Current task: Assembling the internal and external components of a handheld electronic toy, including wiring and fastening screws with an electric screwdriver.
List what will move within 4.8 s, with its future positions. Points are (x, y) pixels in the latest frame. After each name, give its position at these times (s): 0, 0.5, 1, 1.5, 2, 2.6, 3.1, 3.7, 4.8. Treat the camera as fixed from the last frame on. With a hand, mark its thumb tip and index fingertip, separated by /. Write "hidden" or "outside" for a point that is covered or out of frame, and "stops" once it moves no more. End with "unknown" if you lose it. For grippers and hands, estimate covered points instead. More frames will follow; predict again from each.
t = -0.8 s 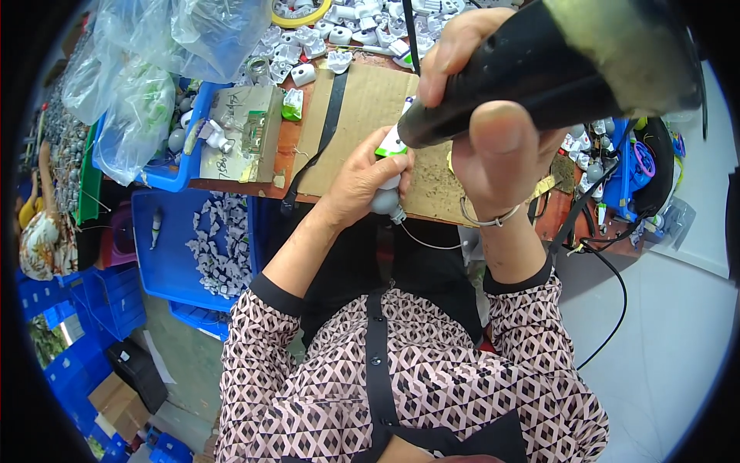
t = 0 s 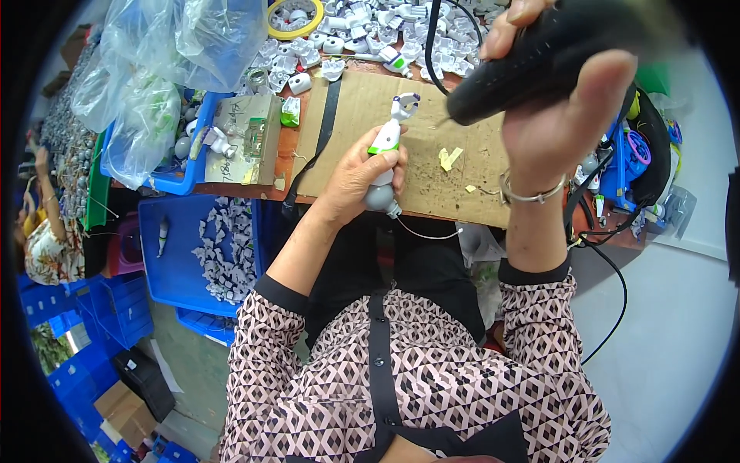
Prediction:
black electric screwdriver: (555, 52) (461, 100) (467, 104) stops
toy arm assembly with gray ball joints and wire: (382, 176) (374, 158) (381, 157) (364, 166) (346, 173) (318, 168) (357, 161) (365, 174) (388, 178)
white and green shell cover: (386, 138) (371, 125) (383, 132) hidden hidden hidden (429, 130) stops
white and purple toy hand: (405, 105) (376, 91) (396, 103) (383, 109) (386, 111) (346, 101) (337, 91) stops
left hand: (397, 152)/(404, 129) (390, 162)/(368, 110) (400, 161)/(380, 120) (373, 154)/(375, 134) (349, 149)/(375, 138) (302, 135)/(339, 126) (332, 138)/(344, 112) (354, 163)/(359, 124) (344, 147)/(373, 143)
right hand: (653, 38)/outside (434, 103)/(443, 70) (384, 137)/(383, 116) (388, 133)/(383, 116) (411, 132)/(409, 103) (349, 100)/(348, 93) (359, 192)/(370, 157) (366, 204)/(377, 168) (412, 190)/(388, 194)

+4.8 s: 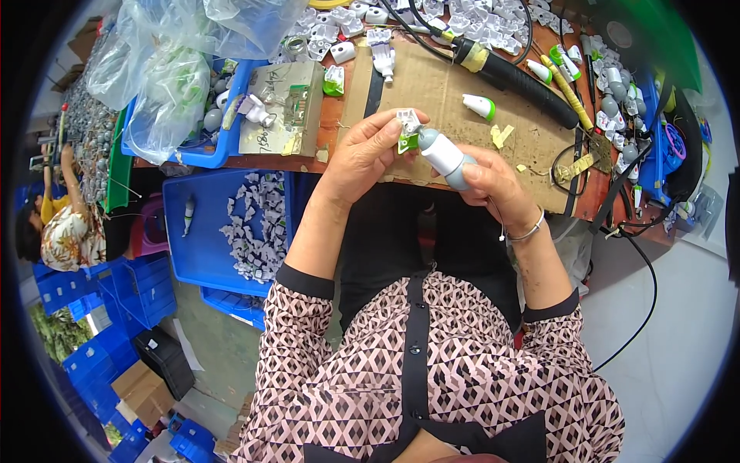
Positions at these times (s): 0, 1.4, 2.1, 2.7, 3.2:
toy arm assembly with gray ball joints and wire: (439, 153) (414, 138) (408, 147) (409, 149) (415, 152)
white and purple toy hand: (383, 58) (383, 58) (383, 58) (413, 66) (415, 72)
left hand: (394, 118)/(422, 116) (411, 126)/(410, 94) (407, 130)/(412, 100) (414, 136)/(420, 107) (425, 142)/(427, 114)
right hand: (467, 166)/(438, 170) (413, 168)/(437, 139) (405, 66)/(410, 49) (407, 89)/(402, 70) (404, 91)/(404, 68)

